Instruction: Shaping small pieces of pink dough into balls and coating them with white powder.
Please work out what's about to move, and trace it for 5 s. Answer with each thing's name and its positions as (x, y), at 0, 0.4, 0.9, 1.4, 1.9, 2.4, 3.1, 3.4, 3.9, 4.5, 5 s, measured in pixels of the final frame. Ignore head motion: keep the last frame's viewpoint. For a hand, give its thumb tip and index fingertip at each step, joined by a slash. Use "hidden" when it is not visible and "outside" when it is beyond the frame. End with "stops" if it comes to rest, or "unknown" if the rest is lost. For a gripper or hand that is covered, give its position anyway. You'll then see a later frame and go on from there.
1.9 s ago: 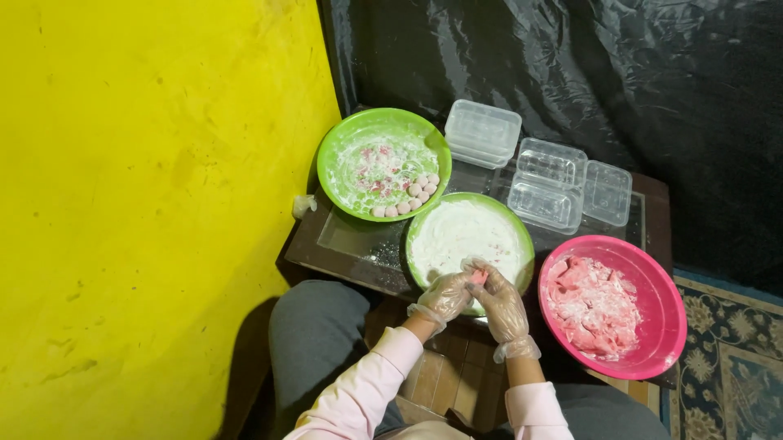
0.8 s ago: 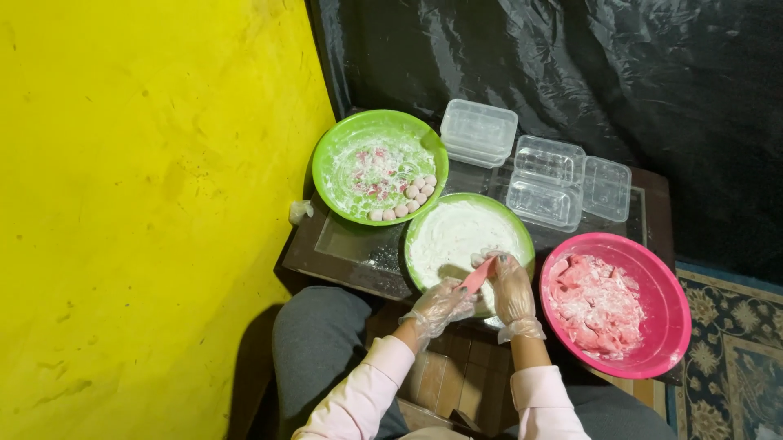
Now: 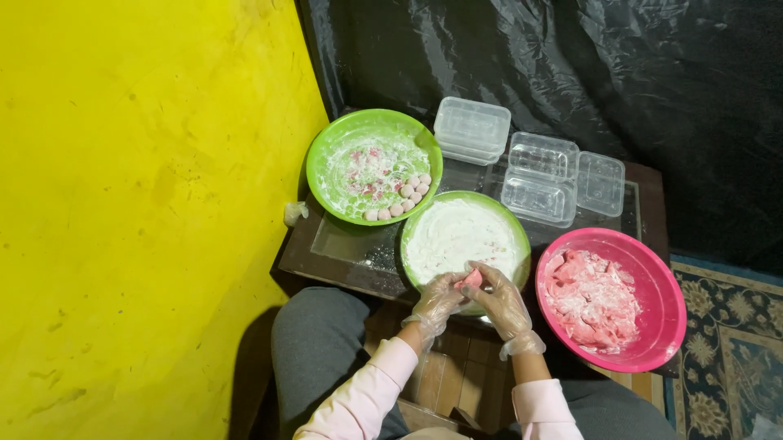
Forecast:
left hand: (477, 286)/(472, 275) (469, 287)/(466, 280) (464, 285)/(468, 276) (474, 274)/(467, 268) (466, 282)/(459, 286) (462, 289)/(466, 281) (469, 272)/(471, 270) (466, 280)/(464, 279) (459, 286)/(464, 284) (468, 277)/(464, 277) (465, 283)/(469, 281)
right hand: (461, 290)/(472, 261) (483, 265)/(481, 270) (495, 252)/(487, 256) (478, 290)/(484, 252) (470, 273)/(476, 266) (502, 248)/(496, 256) (470, 282)/(490, 259) (471, 277)/(480, 269) (503, 252)/(497, 263) (478, 284)/(486, 261) (490, 265)/(487, 267)

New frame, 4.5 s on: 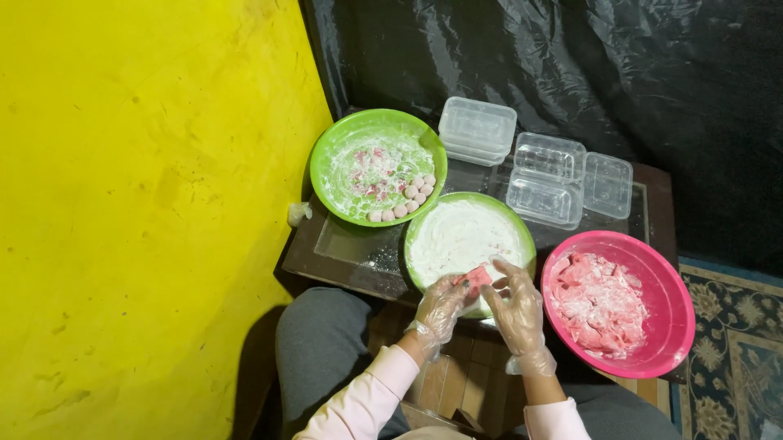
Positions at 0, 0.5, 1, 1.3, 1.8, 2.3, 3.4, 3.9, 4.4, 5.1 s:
left hand: (473, 281)/(469, 281) (470, 287)/(474, 285) (463, 282)/(472, 284) (469, 275)/(477, 272) (472, 278)/(473, 273) (472, 294)/(473, 286) (473, 277)/(477, 276) (475, 292)/(479, 287) (459, 283)/(471, 278) (449, 272)/(481, 272)
right hand: (484, 289)/(491, 265) (495, 269)/(492, 271) (499, 260)/(495, 266) (480, 297)/(471, 269) (480, 290)/(490, 258) (487, 272)/(485, 274) (479, 288)/(486, 264) (487, 267)/(487, 267) (488, 269)/(488, 259) (476, 291)/(488, 278)

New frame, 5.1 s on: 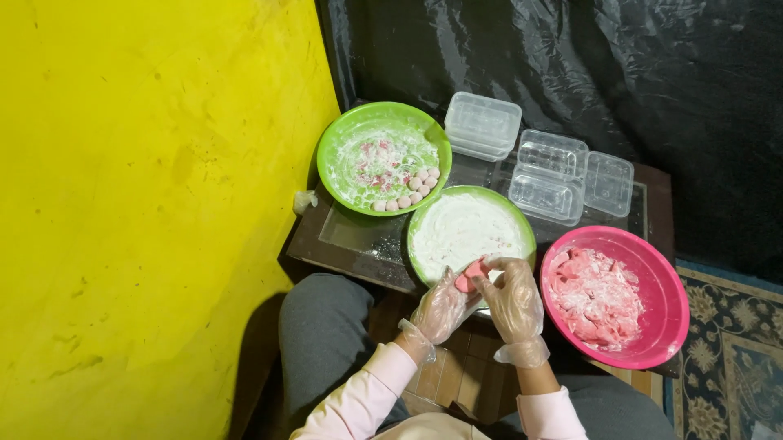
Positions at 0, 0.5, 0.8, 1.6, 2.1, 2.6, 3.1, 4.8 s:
left hand: (449, 257)/(481, 258) (458, 262)/(490, 260) (455, 262)/(490, 260) (442, 258)/(469, 248) (442, 247)/(479, 248) (426, 255)/(446, 248) (434, 251)/(459, 247) (431, 273)/(453, 245)
right hand: (475, 276)/(487, 264) (484, 274)/(484, 267) (487, 273)/(492, 263) (471, 287)/(480, 277) (477, 283)/(479, 271) (464, 291)/(468, 273) (477, 275)/(482, 267) (436, 273)/(456, 238)

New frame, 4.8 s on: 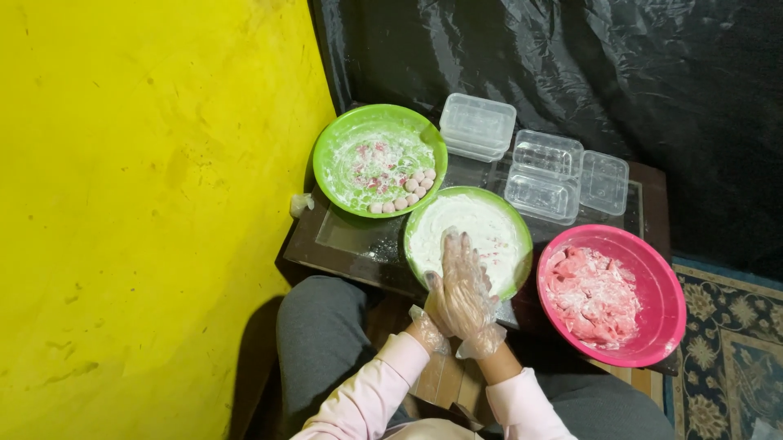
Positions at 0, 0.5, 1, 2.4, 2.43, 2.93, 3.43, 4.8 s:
left hand: (427, 269)/(448, 241) (414, 243)/(470, 242) (411, 286)/(428, 246) (414, 259)/(437, 226) (414, 259)/(441, 228) (392, 242)/(455, 232) (410, 264)/(424, 225) (410, 251)/(473, 241)
right hand: (431, 269)/(451, 234) (448, 272)/(466, 242) (426, 275)/(445, 239) (418, 255)/(440, 223) (422, 252)/(444, 221) (442, 280)/(459, 246) (422, 256)/(441, 222) (445, 255)/(462, 226)

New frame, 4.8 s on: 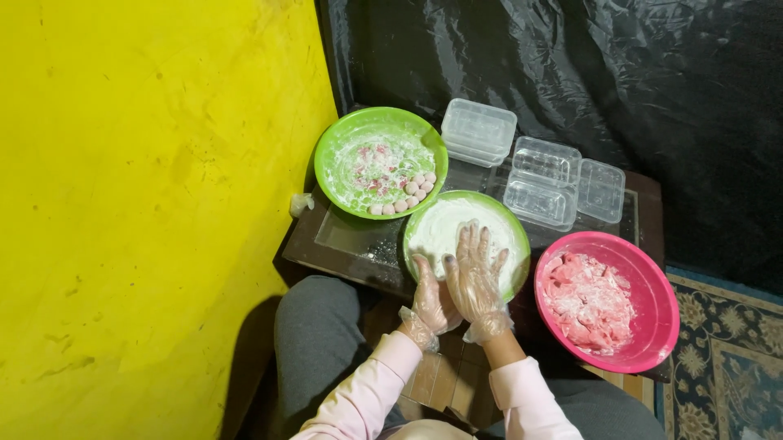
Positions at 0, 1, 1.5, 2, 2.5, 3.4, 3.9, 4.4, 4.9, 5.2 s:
left hand: (411, 254)/(474, 245) (413, 259)/(433, 224) (406, 251)/(456, 238) (407, 264)/(428, 225) (395, 244)/(452, 236) (410, 238)/(437, 223) (425, 256)/(448, 232) (447, 248)/(449, 262) (454, 270)/(451, 257) (446, 270)/(447, 254)
right hand: (445, 258)/(462, 230) (420, 255)/(440, 224) (424, 287)/(442, 251) (416, 259)/(439, 224) (446, 271)/(464, 242) (435, 265)/(456, 237) (427, 260)/(449, 233) (482, 264)/(491, 260) (460, 282)/(468, 274) (467, 283)/(466, 279)

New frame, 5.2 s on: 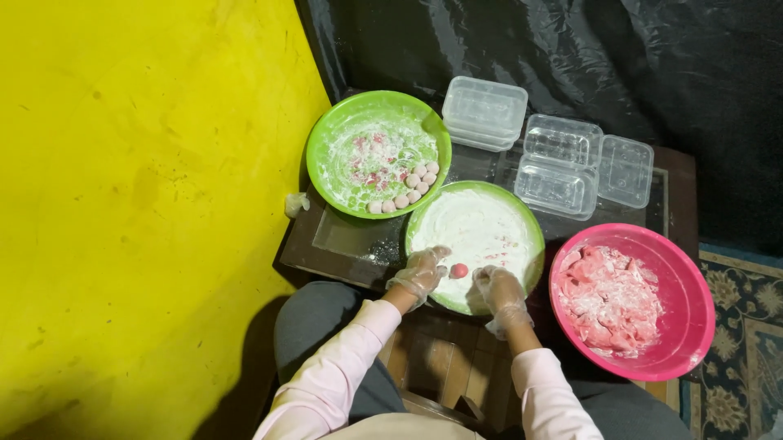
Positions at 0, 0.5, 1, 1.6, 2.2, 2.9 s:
left hand: (451, 272)/(451, 254) (448, 272)/(452, 259) (453, 265)/(455, 254) (458, 257)/(454, 259) (456, 263)/(453, 251) (445, 246)/(454, 249)
right hand: (474, 284)/(474, 279) (458, 268)/(473, 253) (455, 281)/(456, 265) (464, 268)/(462, 250) (469, 276)/(473, 268) (462, 250)/(462, 245)

